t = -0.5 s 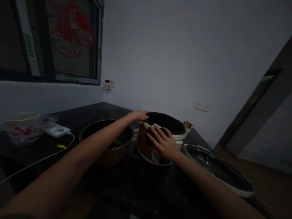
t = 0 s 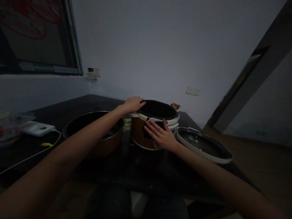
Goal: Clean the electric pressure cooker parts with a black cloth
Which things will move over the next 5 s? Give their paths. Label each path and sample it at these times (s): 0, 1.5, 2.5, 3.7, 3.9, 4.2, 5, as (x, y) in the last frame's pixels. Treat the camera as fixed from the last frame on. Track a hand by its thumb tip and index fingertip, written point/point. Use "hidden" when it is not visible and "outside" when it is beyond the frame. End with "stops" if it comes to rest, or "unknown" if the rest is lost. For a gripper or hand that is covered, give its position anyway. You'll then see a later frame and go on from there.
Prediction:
black cloth with white edging: (154, 128) (139, 139) (135, 132) (150, 131) (153, 131) (162, 134) (133, 129)
left hand: (146, 103)/(145, 103) (146, 106)/(146, 105) (147, 106)/(146, 106) (144, 105)/(146, 110) (145, 104)/(146, 111) (148, 105)/(149, 113) (156, 109)/(155, 115)
right hand: (152, 137)/(145, 128) (142, 148)/(132, 141) (136, 142)/(130, 134) (153, 137)/(143, 130) (155, 137)/(147, 131) (165, 139)/(156, 134) (133, 136)/(129, 129)

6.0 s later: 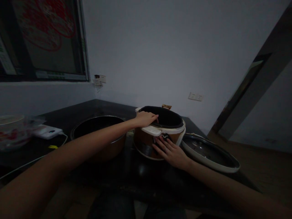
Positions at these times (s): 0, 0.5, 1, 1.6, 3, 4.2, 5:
black cloth with white edging: (162, 142) (135, 138) (146, 152) (163, 152) (165, 144) (168, 141) (159, 143)
left hand: (159, 116)/(157, 123) (158, 116)/(157, 123) (156, 118)/(157, 122) (157, 117)/(157, 123) (147, 109)/(149, 117) (141, 116)/(145, 114) (151, 127)/(148, 122)
right hand: (163, 152)/(152, 145) (134, 147)/(130, 139) (153, 161)/(141, 157) (165, 163)/(155, 157) (159, 153)/(155, 145) (163, 150)/(159, 142) (156, 153)/(150, 146)

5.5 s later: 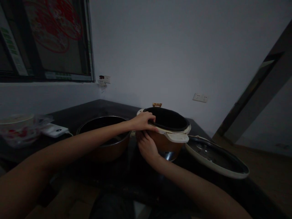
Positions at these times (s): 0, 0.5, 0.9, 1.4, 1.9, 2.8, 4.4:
black cloth with white edging: (140, 136) (166, 147) (154, 136) (149, 134) (147, 136) (139, 130) (137, 125)
left hand: (158, 131)/(153, 125) (154, 113)/(157, 114) (147, 124)/(154, 124) (143, 145)/(143, 133) (150, 138)/(144, 125) (143, 132)/(138, 122) (136, 120)/(139, 116)
right hand: (139, 143)/(135, 134) (167, 155)/(158, 148) (152, 147)/(144, 137) (143, 145)/(140, 134) (158, 163)/(151, 158) (157, 124)/(158, 129) (157, 124)/(159, 129)

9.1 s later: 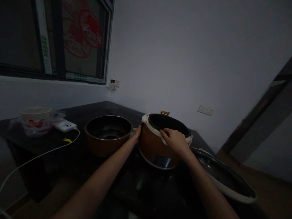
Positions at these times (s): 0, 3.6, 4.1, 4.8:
black cloth with white edging: (141, 129) hidden (161, 152) (153, 147)
right hand: (161, 131)/(162, 135) (162, 131)/(163, 135) (163, 131)/(163, 134) (157, 126)/(157, 127)

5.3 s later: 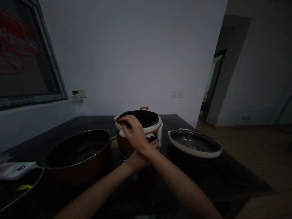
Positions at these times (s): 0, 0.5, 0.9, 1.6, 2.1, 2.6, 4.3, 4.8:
black cloth with white edging: (152, 140) (154, 144) (152, 146) (172, 151) (174, 150) (163, 143) (163, 134) (163, 133)
left hand: (153, 155)/(160, 150) (150, 150)/(159, 143) (156, 125)/(158, 121) (162, 124)/(156, 123) (156, 132)/(151, 128) (143, 137)/(143, 131) (157, 132)/(149, 130) (157, 132)/(149, 130)
right hand: (125, 124)/(120, 121) (154, 145)/(158, 135) (153, 145)/(155, 139) (174, 151)/(174, 146) (176, 149)/(176, 143) (161, 144)/(164, 135) (163, 124)/(157, 124) unknown

